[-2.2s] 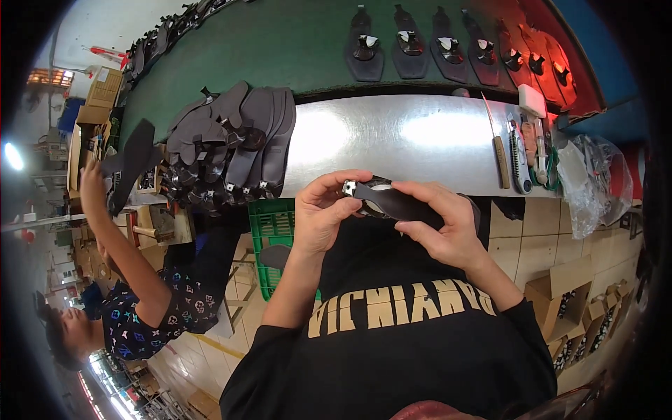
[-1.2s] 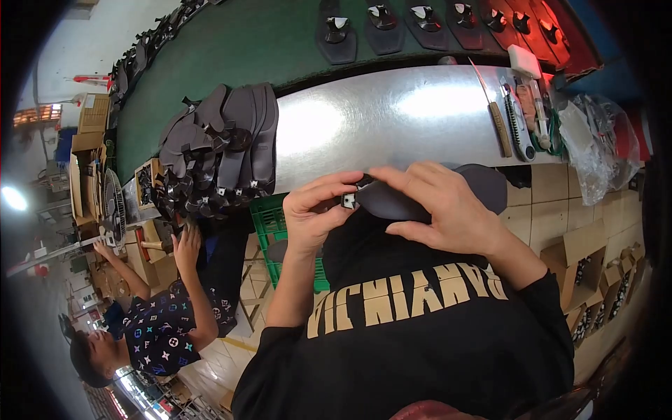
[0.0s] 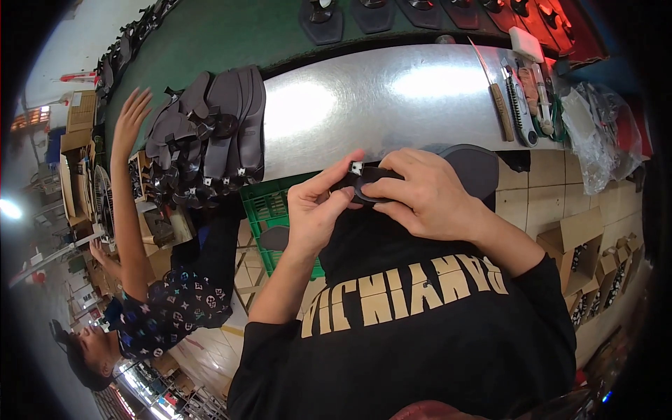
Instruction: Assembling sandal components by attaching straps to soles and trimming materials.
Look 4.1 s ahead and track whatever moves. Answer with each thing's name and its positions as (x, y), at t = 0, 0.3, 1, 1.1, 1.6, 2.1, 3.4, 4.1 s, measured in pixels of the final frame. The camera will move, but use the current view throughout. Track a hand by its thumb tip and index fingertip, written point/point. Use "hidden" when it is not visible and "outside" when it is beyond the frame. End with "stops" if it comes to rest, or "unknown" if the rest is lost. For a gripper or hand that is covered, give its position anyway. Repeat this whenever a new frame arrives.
black heeled sandal sole: (425, 176) (405, 185) (409, 187) (411, 187) (412, 189) (345, 107) (393, 112) (307, 96)
wooden-handled awl: (498, 99) (498, 99) (498, 99) (498, 99) (498, 99) (498, 99) (368, 194) (365, 207)
left hand: (348, 192)/(353, 157) (344, 189)/(348, 157) (345, 186)/(359, 167) (346, 187)/(360, 171) (360, 185)/(364, 181) (284, 159)/(307, 145) (281, 161)/(333, 163) (278, 145)/(317, 154)
right hand: (388, 203)/(377, 188) (382, 214)/(378, 196) (387, 192)/(389, 178) (388, 197)/(396, 185) (386, 192)/(393, 182) (496, 86)/(502, 61) (375, 198)/(362, 168) (377, 212)/(373, 208)

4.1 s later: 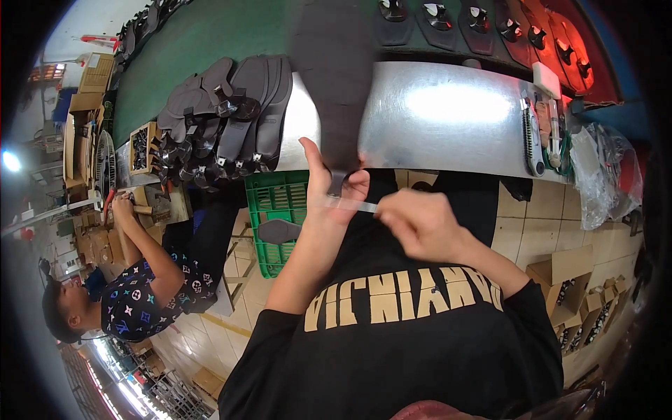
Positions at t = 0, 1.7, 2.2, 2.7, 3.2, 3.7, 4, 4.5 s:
black heeled sandal sole: (336, 94) (314, 85) (179, 113) stops
wooden-handled awl: (380, 210) (397, 177) (439, 143) (438, 152) (352, 206) (397, 180) (393, 178) (385, 188)
black heeled sandal sole: (281, 232) (281, 232) (281, 232) (283, 232) (274, 243) (356, 203) (356, 198) (352, 204)
left hand: (300, 137)/(338, 152) (373, 149)/(352, 116) (151, 151)/(162, 141) (321, 245)/(320, 233) (270, 188)/(239, 197) (351, 148)/(352, 122) (351, 144)/(354, 122) (346, 149)/(355, 134)
right hand: (389, 216)/(387, 212) (396, 176)/(386, 142) (445, 129)/(421, 115) (441, 138)/(420, 128) (342, 237)/(329, 171) (366, 202)/(361, 197) stops

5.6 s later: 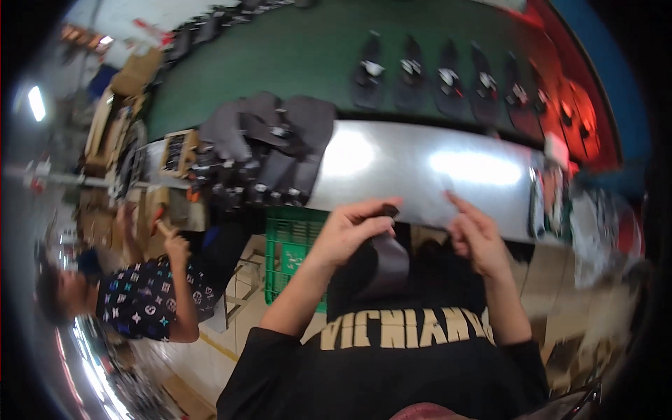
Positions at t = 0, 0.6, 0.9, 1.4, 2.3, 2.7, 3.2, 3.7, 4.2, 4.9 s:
wooden-handled awl: (462, 223) (522, 194) (513, 183) (521, 197) stops
black heeled sandal sole: (369, 76) (369, 76) (369, 76) (368, 59) (427, 226) (429, 230) (438, 240) (439, 246) (446, 244) (436, 241)
left hand: (389, 225)/(397, 203) (210, 120)/(200, 113) (351, 68)/(340, 52) (358, 52)/(353, 45) (394, 219)/(398, 196) (397, 222)/(401, 199) (394, 236)/(406, 209) (392, 241)/(414, 219) (400, 230)/(414, 204) (402, 224)/(416, 201)
right hand: (459, 217)/(447, 198) (520, 196)/(521, 183) (506, 186)/(507, 164) (491, 176)/(501, 163) (435, 248)/(439, 210) (437, 250)/(439, 216) (436, 252)/(438, 219) (435, 254)/(435, 222) (433, 244)/(432, 235) (423, 252)/(429, 238)

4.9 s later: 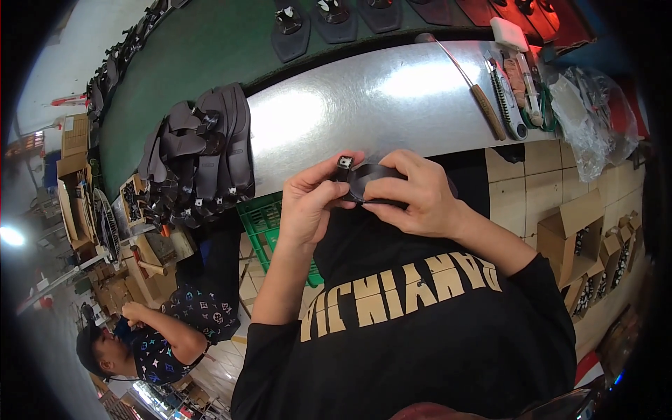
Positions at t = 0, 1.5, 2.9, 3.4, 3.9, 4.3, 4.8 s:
wooden-handled awl: (479, 97) (479, 97) (367, 164) (357, 167) (351, 181) (389, 178) (351, 194)
black heeled sandal sole: (394, 184) (333, 87) (345, 84) (346, 87) (350, 93) (365, 100) (380, 102)
left hand: (342, 184)/(348, 152) (265, 138)/(273, 129) (322, 154)/(326, 140) (300, 136)/(316, 142) (271, 126)/(290, 128) (282, 130)/(288, 124) (279, 134)/(288, 135)
right hand: (377, 206)/(375, 190) (425, 86)/(429, 66) (355, 158)/(339, 133) (348, 166)/(334, 132) (343, 181)/(328, 140) (355, 137)/(354, 154) (347, 201)/(350, 195)

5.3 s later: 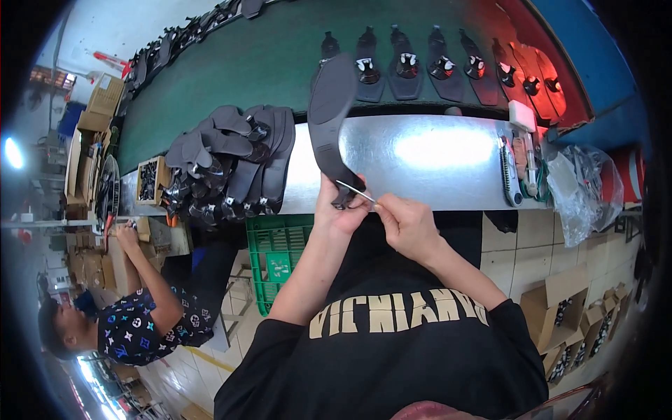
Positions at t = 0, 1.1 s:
wooden-handled awl: (378, 204) (353, 197)
black heeled sandal sole: (329, 128) (344, 141)
left hand: (326, 158)/(345, 174) (313, 165)/(347, 187)
right hand: (381, 207)/(387, 210) (345, 215)/(332, 177)

